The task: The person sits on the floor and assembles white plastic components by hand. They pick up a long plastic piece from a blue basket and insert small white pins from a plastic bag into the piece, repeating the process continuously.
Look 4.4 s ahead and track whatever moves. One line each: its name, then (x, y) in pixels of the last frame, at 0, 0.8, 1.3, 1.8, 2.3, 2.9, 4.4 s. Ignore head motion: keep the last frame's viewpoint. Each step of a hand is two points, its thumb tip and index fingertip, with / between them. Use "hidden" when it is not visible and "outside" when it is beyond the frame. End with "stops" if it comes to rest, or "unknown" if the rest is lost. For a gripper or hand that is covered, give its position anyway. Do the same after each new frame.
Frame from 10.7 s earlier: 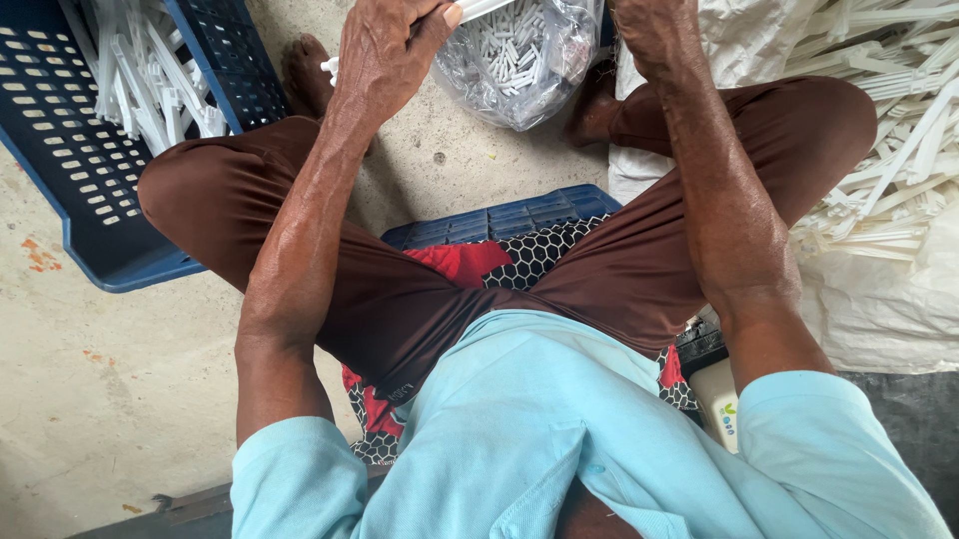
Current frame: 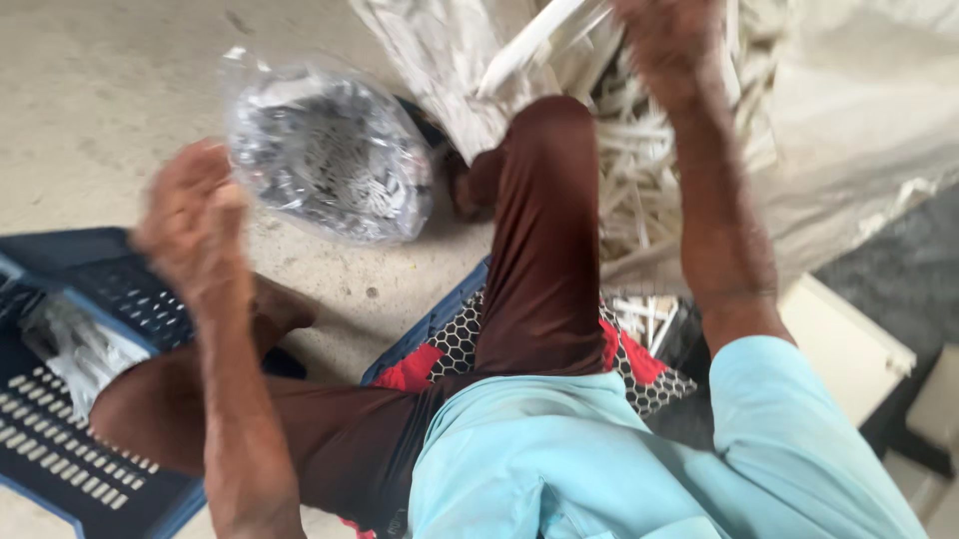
bunch of long white plastic pieces: (536, 36) (306, 242) (240, 310) (270, 305) (280, 272) (223, 274) (273, 282)
left hand: (232, 178)/(208, 146) (198, 251)/(210, 239) (219, 259)/(203, 231) (278, 276)/(278, 262) (289, 291)/(270, 264) (238, 274)/(223, 252) (278, 284)/(270, 275)
right hand: (570, 7)/outside (304, 230)/(268, 235) (334, 199)/(332, 193) (296, 256)/(287, 241) (310, 204)/(318, 214) (322, 211)/(310, 190) (339, 216)/(354, 186)

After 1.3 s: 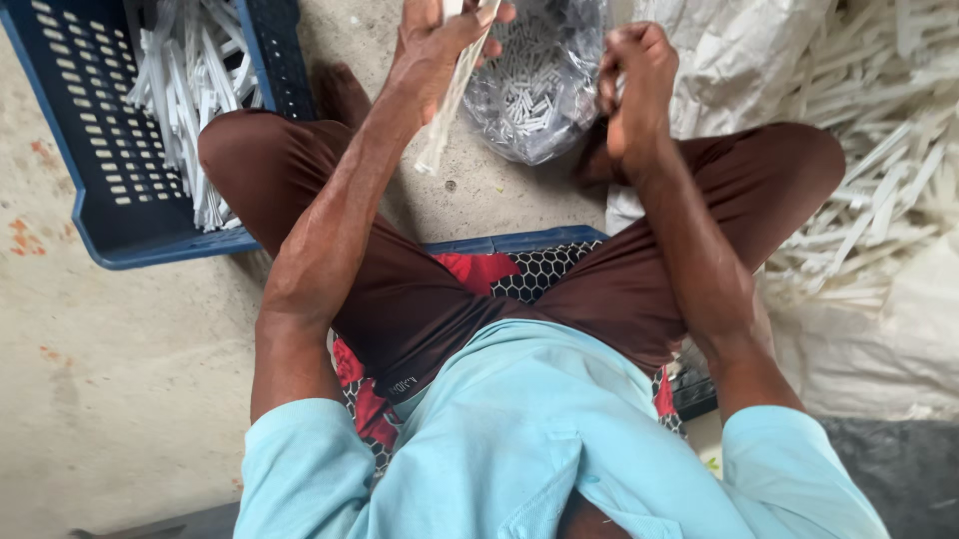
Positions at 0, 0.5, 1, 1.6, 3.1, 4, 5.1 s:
bunch of long white plastic pieces: (454, 82) (481, 99) (509, 77) (459, 41) (481, 84) (491, 91) (489, 91)
left hand: (491, 19)/outside (507, 78)/(510, 68) (505, 99)/(510, 62) (471, 51)/(476, 22) (489, 89)/(482, 77) (490, 99)/(483, 63) (495, 100)/(493, 85)
right hand: (605, 49)/(605, 43) (549, 70)/(542, 53) (581, 38)/(572, 54) (605, 48)/(604, 23) (590, 69)/(613, 55) (596, 73)/(588, 95) (624, 90)/(612, 65)

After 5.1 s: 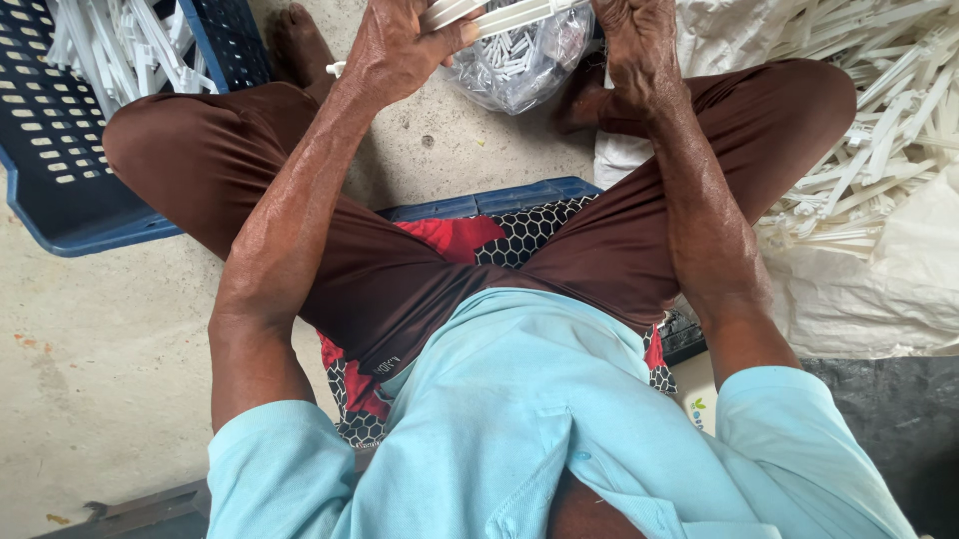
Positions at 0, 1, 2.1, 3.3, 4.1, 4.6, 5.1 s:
bunch of long white plastic pieces: (465, 21) (470, 22) (465, 23) (284, 71) (287, 202) (331, 204) (347, 215)
left hand: (473, 31)/(468, 13) (477, 32)/(473, 11) (473, 34)/(460, 17) (280, 98)/(267, 99) (285, 237)/(268, 215) (340, 211)/(333, 216) (347, 201)/(342, 201)
right hand: (618, 12)/outside (612, 6)/outside (613, 22)/(598, 9) (450, 27)/(465, 22) (343, 130)/(393, 115) (426, 131)/(452, 126) (436, 120)/(475, 143)

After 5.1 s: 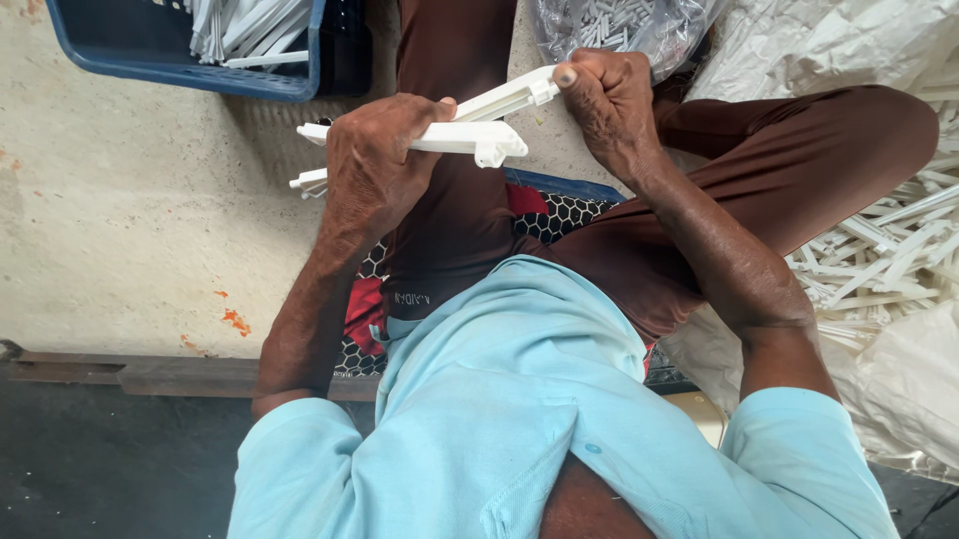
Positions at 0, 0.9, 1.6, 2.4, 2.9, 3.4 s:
bunch of long white plastic pieces: (442, 132) (465, 115) (469, 116) (446, 102) hidden hidden
small white plastic pins: hidden hidden hidden hidden (631, 32) outside
left hand: (450, 118)/(444, 116) (476, 101)/(471, 89) (487, 103)/(480, 87) (474, 105)/(459, 99) unknown
right hand: (565, 73)/(581, 111) (600, 58)/(603, 93) (600, 51)/(605, 99) (585, 63)/(606, 91) outside outside

